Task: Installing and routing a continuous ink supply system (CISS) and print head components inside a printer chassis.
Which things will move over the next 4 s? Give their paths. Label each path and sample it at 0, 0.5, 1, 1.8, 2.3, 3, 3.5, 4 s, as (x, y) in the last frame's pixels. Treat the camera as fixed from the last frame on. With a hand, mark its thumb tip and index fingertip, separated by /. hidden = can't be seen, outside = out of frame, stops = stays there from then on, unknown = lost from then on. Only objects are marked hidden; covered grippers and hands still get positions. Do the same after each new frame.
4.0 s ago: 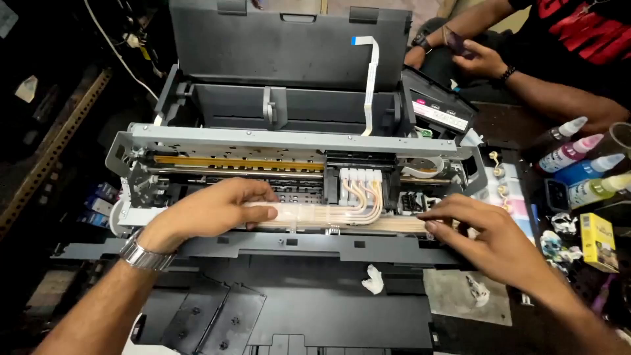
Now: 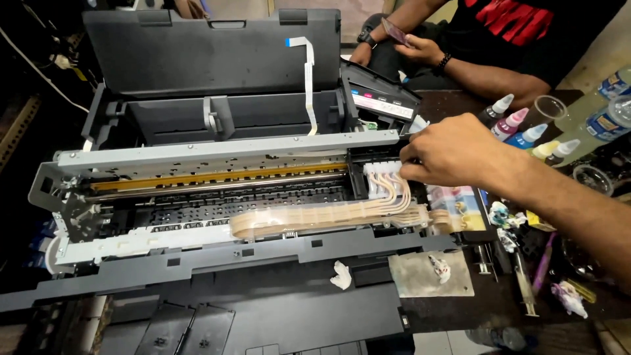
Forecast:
black print head carriage with white dampers: (382, 174) (379, 175) (315, 183) (328, 178) (324, 179) (325, 177) (332, 178) (337, 179)
right hand: (393, 170)/(412, 164) (364, 175)/(354, 170) (304, 164)/(292, 160) (355, 181)/(348, 177) (346, 179)/(344, 178) (338, 182)/(339, 180) (355, 178)/(350, 175) (357, 175)/(350, 173)

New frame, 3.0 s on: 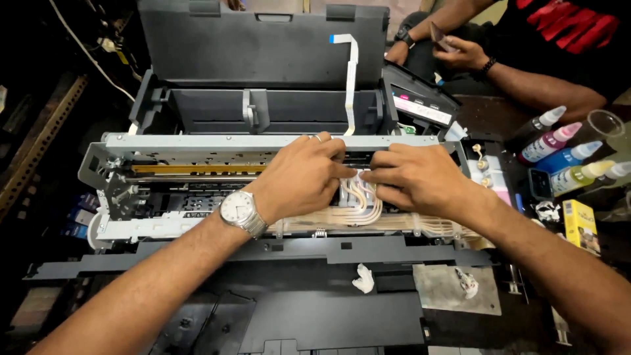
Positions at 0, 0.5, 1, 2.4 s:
bundle of beige ink tubes: (328, 219) (328, 219) (328, 219) (324, 244)
left hand: (335, 180)/(342, 186) (349, 187)/(349, 190) (357, 184)/(358, 187) (298, 241)/(315, 221)
right hand: (373, 188)/(373, 186) (390, 186)/(384, 183) (392, 183)/(385, 180) (393, 228)/(375, 217)

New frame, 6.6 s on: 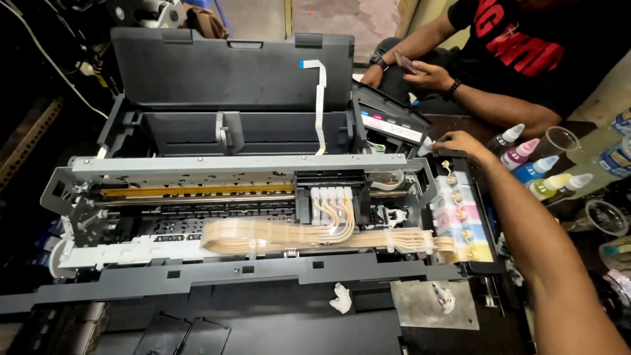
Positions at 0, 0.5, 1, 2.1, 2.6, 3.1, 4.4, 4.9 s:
white translucent plastic cover: (426, 147) (430, 148) (484, 127) (347, 213) (341, 197) (339, 163) (325, 149) (314, 145)
right hand: (427, 150)/(437, 147) (436, 141)/(439, 141) (502, 111)/(509, 106) (362, 226)/(347, 186) (355, 220)/(350, 169) (339, 191)/(348, 132) (368, 137)/(331, 197) (313, 186)/(339, 123)

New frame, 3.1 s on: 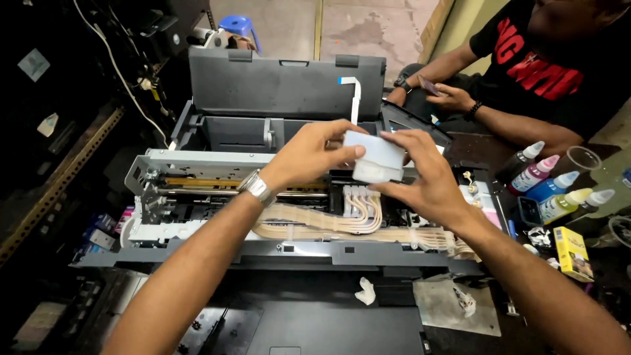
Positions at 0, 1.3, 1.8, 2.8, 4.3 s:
white translucent plastic cover: (375, 158) (364, 146) (353, 144) (354, 148) (351, 151)
left hand: (363, 150)/(367, 136) (345, 135)/(348, 108) (332, 118)/(335, 121) (327, 130)/(339, 123) (342, 182)/(352, 113)
right hand: (373, 183)/(384, 132) (400, 137)/(365, 189) (349, 180)/(374, 128) (349, 179)/(369, 128) (353, 189)/(365, 134)

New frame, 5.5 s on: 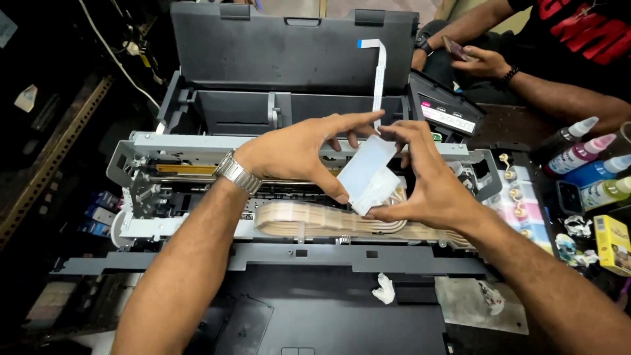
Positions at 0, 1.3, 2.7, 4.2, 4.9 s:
white translucent plastic cover: (370, 176) (359, 191) (352, 182) (361, 179) (360, 178)
left hand: (346, 207)/(375, 113) (329, 201)/(375, 150) (339, 159)/(344, 164) (345, 200)/(353, 145) (336, 161)/(330, 186)
right hand: (367, 220)/(382, 127) (353, 236)/(372, 157) (368, 209)/(369, 161) (384, 191)/(383, 171) (402, 173)/(384, 175)

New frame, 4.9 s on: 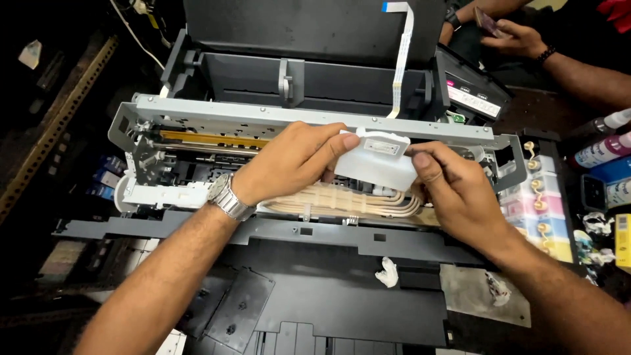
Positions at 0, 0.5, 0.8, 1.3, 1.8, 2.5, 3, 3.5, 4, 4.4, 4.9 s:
white translucent plastic cover: (376, 159) (394, 142) (406, 177) (397, 170) (415, 139) (401, 179) (403, 183) (400, 187) stops
left hand: (352, 138)/(342, 165) (357, 145)/(368, 116) (375, 160)/(395, 138) (389, 178)/(394, 155) (396, 135)/(383, 133) (362, 189)/(375, 154) (373, 187)/(371, 158) (369, 191)/(368, 162) (374, 190)/(368, 163) (370, 193)/(364, 167) (372, 181)/(370, 168)
right hand: (422, 155)/(401, 157) (429, 157)/(441, 122) (415, 166)/(427, 138) (405, 174)/(426, 141) (399, 186)/(436, 111) (407, 217)/(407, 156) (411, 219)/(404, 157) (432, 217)/(415, 161) (431, 221)/(417, 167) (429, 220)/(415, 172) (431, 219)/(413, 174)

